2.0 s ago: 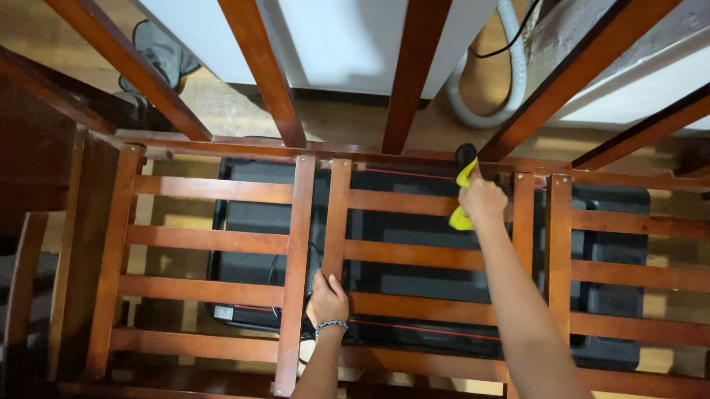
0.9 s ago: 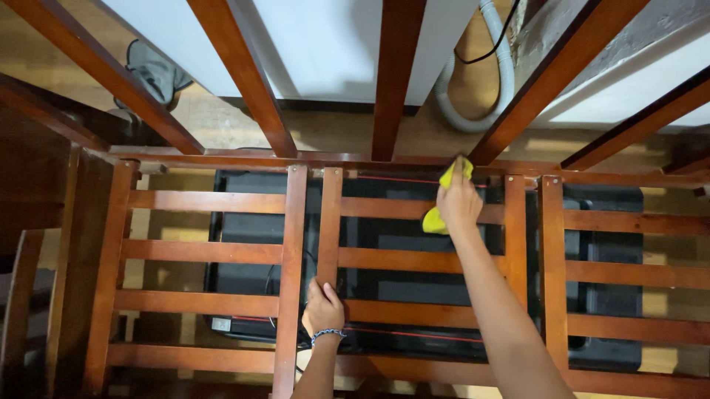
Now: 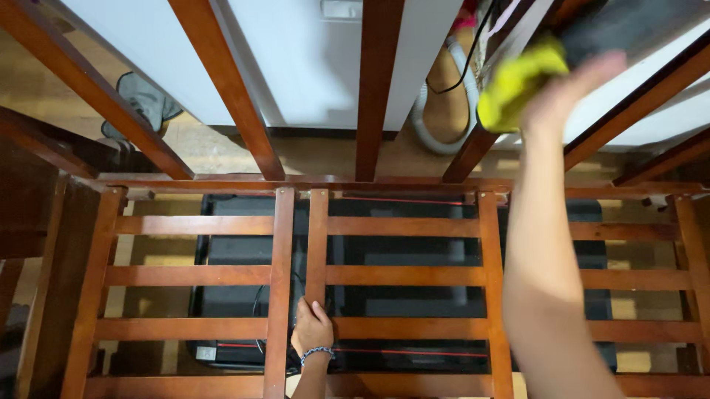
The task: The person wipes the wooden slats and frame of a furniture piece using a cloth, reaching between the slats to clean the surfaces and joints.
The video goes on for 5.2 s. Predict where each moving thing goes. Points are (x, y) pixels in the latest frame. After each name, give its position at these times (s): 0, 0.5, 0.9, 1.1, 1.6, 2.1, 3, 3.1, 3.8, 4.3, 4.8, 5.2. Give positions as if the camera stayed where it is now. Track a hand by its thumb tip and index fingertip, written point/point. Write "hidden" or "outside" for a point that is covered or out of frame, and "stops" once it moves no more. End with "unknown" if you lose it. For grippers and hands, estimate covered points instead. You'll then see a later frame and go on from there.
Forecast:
yellow and gray cleaning cloth: (544, 72) (542, 44) (481, 129) (456, 171) (467, 184) (428, 192) (418, 203) (430, 203) (365, 202) (446, 202) (430, 205) (434, 202)
right hand: (616, 77)/(605, 58) (543, 32)/(624, 24) (483, 114)/(526, 109) (449, 166)/(471, 159) (467, 188)/(472, 175) (411, 197)/(418, 183) (433, 203)/(444, 198) (439, 197)/(453, 194) (376, 195)/(377, 195) (470, 189)/(471, 187) (473, 192)/(464, 176) (478, 180)/(472, 164)

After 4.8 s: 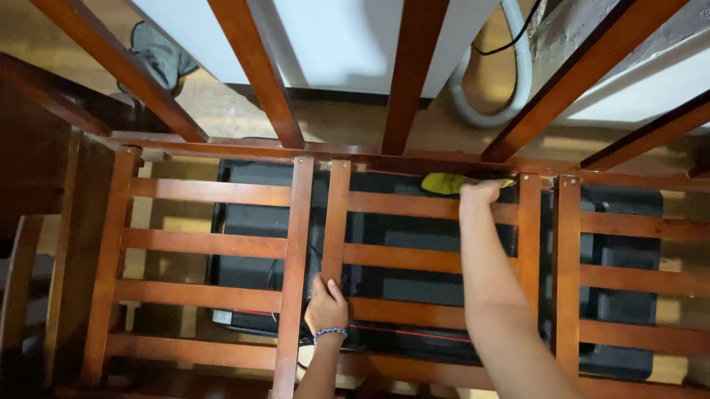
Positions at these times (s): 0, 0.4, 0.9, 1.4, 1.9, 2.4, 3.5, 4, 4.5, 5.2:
yellow and gray cleaning cloth: (457, 184) (462, 181) (442, 202) (518, 231) (466, 216) (489, 127) (399, 147) (554, 203) (429, 201) (472, 255)
left hand: (331, 280)/(319, 272) (330, 280)/(317, 272) (332, 280)/(320, 272) (338, 280)/(324, 272) (339, 277)/(326, 270) (341, 277)/(327, 270) stops
right hand: (508, 173)/(498, 155) (514, 161)/(509, 142) (470, 211)/(466, 202) (581, 233)/(550, 197) (452, 205)/(453, 174) (471, 93)/(487, 71) (402, 136)/(405, 131) (516, 203)/(528, 188) (416, 203)/(431, 187) (478, 254)/(475, 238)

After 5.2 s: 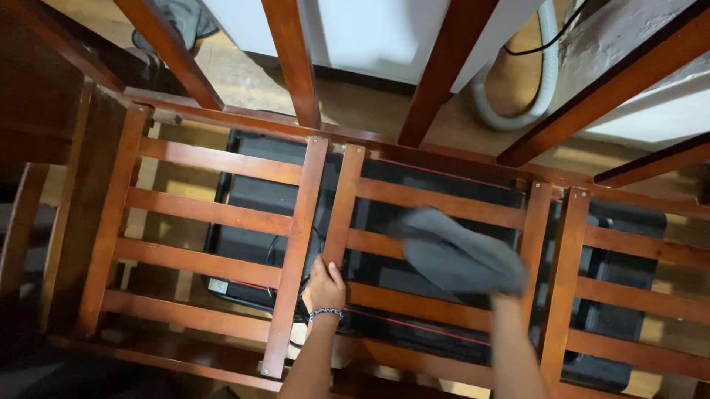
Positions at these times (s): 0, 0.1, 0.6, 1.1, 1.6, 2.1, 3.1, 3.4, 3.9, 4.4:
yellow and gray cleaning cloth: (460, 255) (510, 278) (465, 258) (443, 258) (441, 256) (445, 261) (454, 260) stops
left hand: (331, 263)/(318, 254) (332, 264)/(319, 255) (332, 263)/(319, 254) (332, 263)/(320, 254) (331, 264)/(321, 253) (307, 284)/(282, 260) (312, 293)/(289, 265) (311, 294)/(289, 265) (311, 296)/(288, 266) (305, 296)/(283, 267)
right hand: (466, 255)/(465, 239) (488, 270)/(491, 253) (437, 272)/(449, 248) (414, 267)/(433, 259) (410, 268)/(432, 258) (416, 270)/(436, 260) (434, 254)/(440, 254) stops

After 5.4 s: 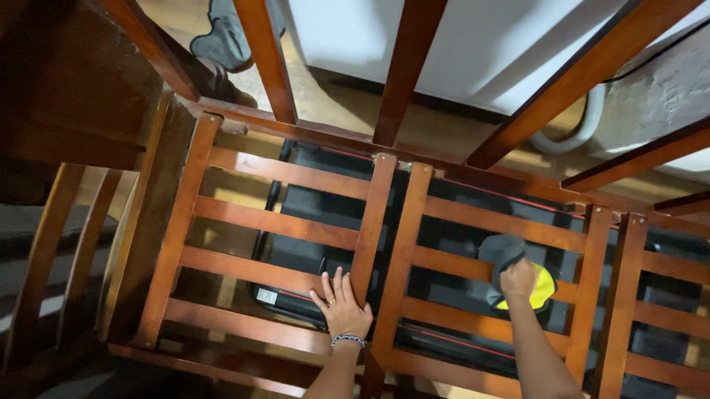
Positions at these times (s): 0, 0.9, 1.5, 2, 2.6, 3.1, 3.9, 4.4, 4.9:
yellow and gray cleaning cloth: (516, 272) (558, 281) (444, 184) (435, 159) (440, 186) (445, 174) (436, 172) (444, 158) (436, 180)
right hand: (511, 258)/(512, 258) (631, 300)/(595, 260) (411, 176)/(410, 161) (438, 152)/(439, 140) (394, 181)/(413, 182) (437, 177)/(440, 166) (408, 166)/(412, 164) (445, 164)/(450, 152) (401, 175)/(404, 177)

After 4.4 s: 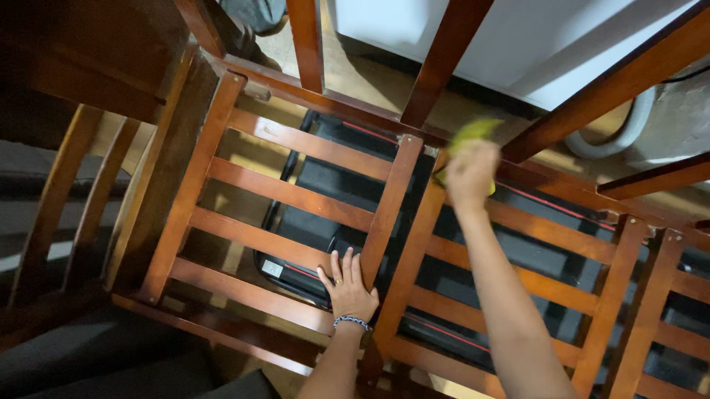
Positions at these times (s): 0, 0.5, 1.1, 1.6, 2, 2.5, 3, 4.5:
yellow and gray cleaning cloth: (467, 153) (455, 177) (435, 164) (423, 174) (450, 131) (445, 171) hidden (489, 226)
right hand: (467, 159)/(474, 148) (420, 167)/(423, 170) (412, 153)/(407, 134) (401, 169)/(386, 159) (450, 152)/(455, 127) (461, 160)/(454, 143) unknown

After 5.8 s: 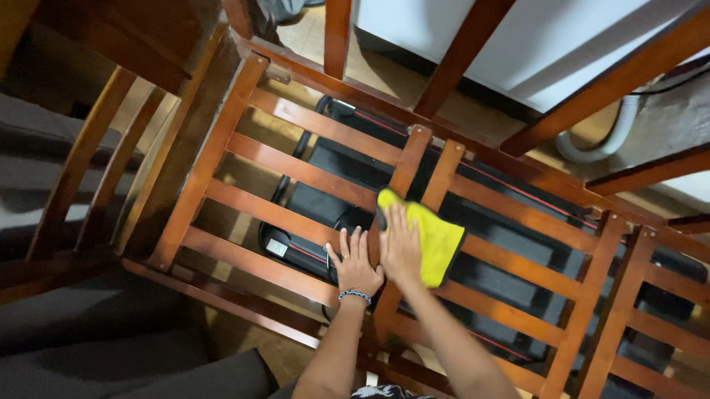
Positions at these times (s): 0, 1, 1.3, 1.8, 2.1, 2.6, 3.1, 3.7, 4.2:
yellow and gray cleaning cloth: (424, 237) (435, 236) (442, 202) (443, 213) (422, 247) (396, 312) (396, 335) outside outside
left hand: (379, 261)/(363, 231) (380, 254)/(367, 229) (374, 254)/(367, 227) (374, 253)/(367, 226) (373, 250)/(366, 224) (370, 251)/(364, 226) (373, 262)/(367, 237) outside/(517, 397) outside
right hand: (384, 233)/(390, 208) (416, 212)/(430, 187) (436, 170)/(452, 149) (432, 186)/(450, 166) (394, 254)/(407, 228) (364, 353)/(364, 329) (409, 350)/(395, 342) outside outside/(498, 395)

